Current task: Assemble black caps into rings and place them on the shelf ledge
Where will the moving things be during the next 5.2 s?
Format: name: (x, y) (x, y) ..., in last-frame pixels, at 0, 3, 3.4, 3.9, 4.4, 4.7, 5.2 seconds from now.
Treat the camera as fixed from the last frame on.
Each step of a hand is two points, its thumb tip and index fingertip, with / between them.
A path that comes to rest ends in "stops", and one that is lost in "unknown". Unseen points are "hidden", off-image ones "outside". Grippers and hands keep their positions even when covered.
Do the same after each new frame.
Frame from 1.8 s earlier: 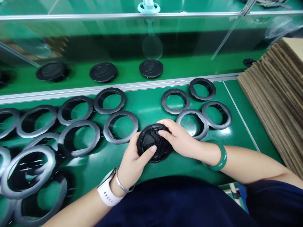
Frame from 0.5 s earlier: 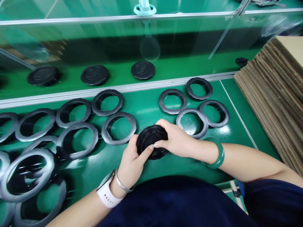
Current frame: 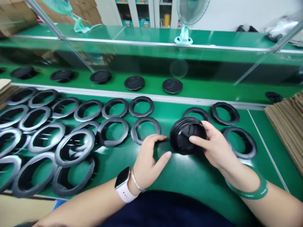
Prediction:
black ring with fitted cap: (187, 136) (197, 90) stops
black plastic ring: (146, 131) (174, 147) (171, 145) (170, 143) (170, 143) stops
black round cap: (274, 96) (247, 94) (212, 113) (173, 143) (173, 143) stops
left hand: (167, 152)/(165, 139) (175, 160)/(173, 155) (173, 159)/(169, 152) (174, 157)/(165, 141) (175, 158)/(167, 144) stops
right hand: (188, 138)/(192, 125) (248, 91)/(248, 93) (213, 110)/(214, 107) (179, 145)/(174, 143) (181, 146)/(175, 145) (181, 147)/(175, 148) (180, 149)/(172, 140)

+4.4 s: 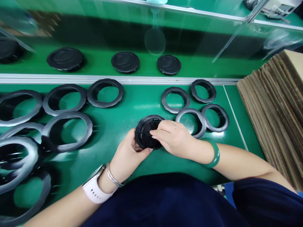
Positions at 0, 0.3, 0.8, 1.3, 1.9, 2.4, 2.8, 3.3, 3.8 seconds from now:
black plastic ring: (150, 132) (151, 132) (152, 134) (151, 134) (151, 137) (152, 138) (149, 137) (149, 138) (151, 136)
black round cap: (151, 132) (151, 133) (152, 134) (151, 135) (151, 137) (152, 138) (149, 137) (149, 138) (151, 136)
left hand: (154, 147)/(145, 134) (154, 148)/(144, 135) (154, 149)/(145, 136) (156, 150)/(146, 135) (154, 150)/(143, 130) (151, 145)/(144, 132) (145, 138)/(141, 131) (146, 140)/(141, 133) (138, 137)/(138, 129)
right hand: (159, 134)/(153, 134) (159, 135)/(154, 137) (158, 137)/(149, 129) (156, 137)/(148, 130) (157, 126)/(154, 124) (157, 128)/(156, 126) (148, 141)/(152, 125) (150, 141)/(153, 127) (151, 136)/(156, 122)

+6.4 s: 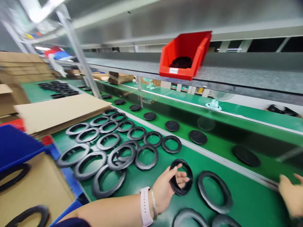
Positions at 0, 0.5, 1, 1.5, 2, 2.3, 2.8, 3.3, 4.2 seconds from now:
black plastic ring: (181, 177) (180, 173) (179, 170) (184, 174) (185, 174) (183, 171) (181, 168) (181, 170) (185, 181)
black round cap: hidden outside outside (281, 167) (278, 165) (274, 165) (274, 169) (246, 147) (193, 175)

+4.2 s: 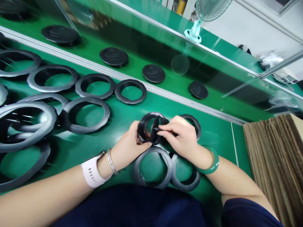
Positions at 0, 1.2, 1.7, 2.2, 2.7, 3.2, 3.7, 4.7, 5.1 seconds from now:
black round cap: (155, 130) (156, 130) (157, 131) (158, 131) (159, 131) (160, 132) stops
left hand: (153, 142)/(146, 129) (154, 144)/(146, 128) (154, 146)/(147, 128) (155, 146)/(148, 129) (154, 147)/(147, 128) (155, 145)/(147, 128) (155, 146)/(147, 130) stops
right hand: (161, 131)/(161, 129) (158, 133)/(158, 132) (157, 135)/(156, 136) (155, 135)/(156, 134) (155, 136)/(157, 135) (158, 133)/(161, 136) (158, 135)/(162, 138) (156, 136)/(159, 136) (156, 138)/(160, 136)

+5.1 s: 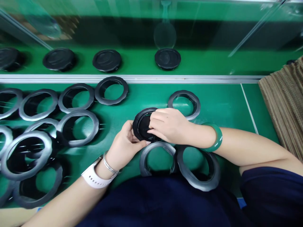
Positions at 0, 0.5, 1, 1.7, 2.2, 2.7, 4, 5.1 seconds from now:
right hand: (148, 131)/(154, 128) (150, 128)/(141, 121) (149, 126)/(141, 120) (148, 131)/(154, 130) (147, 131)/(154, 130) (146, 130)/(153, 130) (147, 123)/(145, 113) (150, 116)/(150, 113)

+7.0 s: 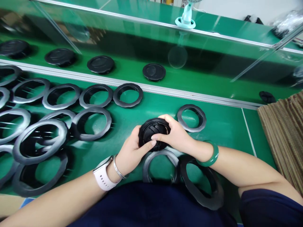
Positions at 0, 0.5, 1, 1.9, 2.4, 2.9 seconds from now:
left hand: (155, 140)/(149, 129) (154, 138)/(148, 130) (155, 138)/(147, 132) (151, 137)/(148, 131) (151, 137)/(147, 133) (148, 134)/(148, 128)
right hand: (152, 138)/(156, 122) (150, 142)/(156, 123) (149, 142)/(155, 123) (152, 139)/(154, 124) (153, 137)/(155, 125) (160, 129)/(157, 125)

